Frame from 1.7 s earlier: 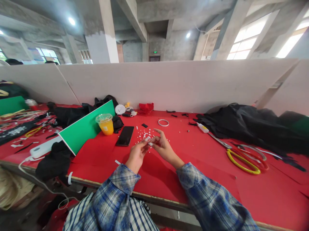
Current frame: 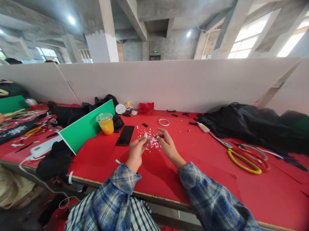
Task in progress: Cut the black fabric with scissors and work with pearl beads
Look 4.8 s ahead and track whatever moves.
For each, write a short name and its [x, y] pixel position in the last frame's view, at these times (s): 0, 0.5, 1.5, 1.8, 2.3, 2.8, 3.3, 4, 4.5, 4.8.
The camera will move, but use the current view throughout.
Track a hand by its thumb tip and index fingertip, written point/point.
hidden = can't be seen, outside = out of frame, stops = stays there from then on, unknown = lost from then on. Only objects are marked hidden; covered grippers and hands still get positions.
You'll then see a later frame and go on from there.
small pearl bead string on clear thread: [156, 138] [150, 140] [150, 141] [149, 142] [150, 142] [150, 140] [153, 138] [154, 138] [156, 138] [162, 135]
left hand: [147, 136]/[146, 137] [150, 138]/[147, 135] [153, 141]/[148, 132] [150, 140]/[143, 132] [154, 143]/[148, 133] [152, 141]/[147, 132] [153, 136]/[149, 133] [154, 136]/[152, 136] [150, 136]/[146, 131] [145, 136]/[147, 133]
right hand: [158, 137]/[157, 130] [152, 140]/[152, 133] [150, 141]/[151, 132] [149, 143]/[153, 128] [150, 142]/[154, 127] [150, 140]/[151, 128] [154, 137]/[154, 127] [156, 134]/[155, 131] [159, 132]/[159, 131] [162, 132]/[162, 131]

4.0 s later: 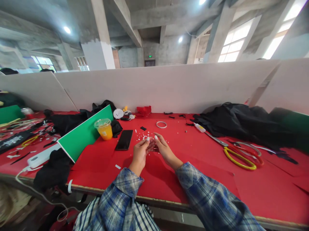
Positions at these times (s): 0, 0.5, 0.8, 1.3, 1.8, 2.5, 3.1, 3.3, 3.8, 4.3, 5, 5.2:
small pearl bead string on clear thread: [152, 141] [155, 141] [160, 137] [159, 138] [158, 139] [159, 138] [160, 137] [159, 139] [155, 141] stops
left hand: [152, 139]/[151, 139] [148, 139]/[144, 134] [143, 139]/[145, 136] [145, 141]/[146, 141] [144, 140]/[146, 141] [143, 140]/[149, 139] [141, 142]/[149, 139] [141, 140]/[147, 138] [147, 139]/[148, 139] [150, 143]/[153, 142] stops
right hand: [154, 137]/[153, 134] [157, 135]/[157, 134] [160, 134]/[160, 133] [159, 135]/[160, 133] [157, 138]/[158, 135] [158, 136]/[158, 135] [159, 136]/[160, 134] [159, 139]/[160, 134] [156, 142]/[158, 133] [154, 142]/[157, 129] stops

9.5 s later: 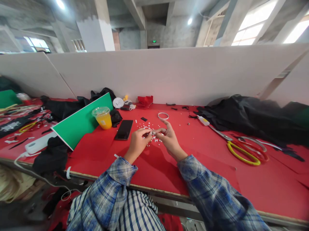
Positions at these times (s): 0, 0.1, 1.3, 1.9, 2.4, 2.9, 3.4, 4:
left hand: [150, 134]/[153, 132] [151, 133]/[153, 132] [151, 135]/[156, 131] [151, 135]/[153, 133] [151, 136]/[152, 136] [151, 133]/[151, 134] [150, 133]/[151, 134] [145, 130]/[146, 133]

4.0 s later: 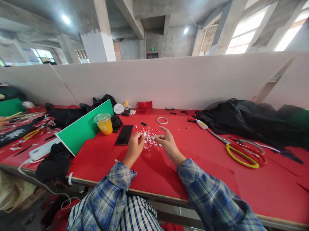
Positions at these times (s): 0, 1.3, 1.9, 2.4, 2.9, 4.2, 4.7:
small pearl bead string on clear thread: [153, 138] [156, 136] [157, 132] [153, 135] [151, 140] [146, 149] [147, 146]
left hand: [145, 134]/[146, 137] [148, 133]/[144, 138] [149, 131]/[148, 130] [148, 137]/[149, 133] [147, 144]/[148, 143] [142, 151]/[146, 147] [135, 142]/[136, 141]
right hand: [153, 138]/[159, 128] [157, 138]/[158, 130] [161, 134]/[160, 126] [156, 136]/[154, 130] [153, 141]/[151, 135] [144, 149]/[143, 152] [146, 146]/[146, 148]

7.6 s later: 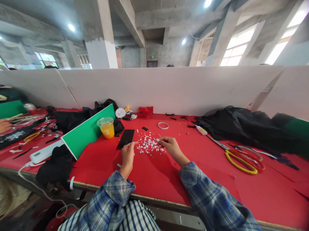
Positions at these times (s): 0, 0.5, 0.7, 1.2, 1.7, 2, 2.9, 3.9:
small pearl bead string on clear thread: [157, 140] [156, 143] [155, 144] [153, 145] [152, 147] [151, 147] [149, 149] [155, 142]
left hand: [134, 143]/[137, 142] [135, 144]/[139, 143] [136, 144]/[140, 143] [144, 147]/[147, 141] [148, 149]/[151, 145] [148, 149]/[151, 147] [148, 148]/[149, 150] [136, 134]/[136, 135]
right hand: [158, 140]/[158, 143] [156, 143]/[157, 146] [155, 145]/[156, 147] [152, 144]/[151, 145] [151, 147]/[151, 149] [151, 147]/[151, 149] [150, 150]/[152, 154] [155, 141]/[155, 144]

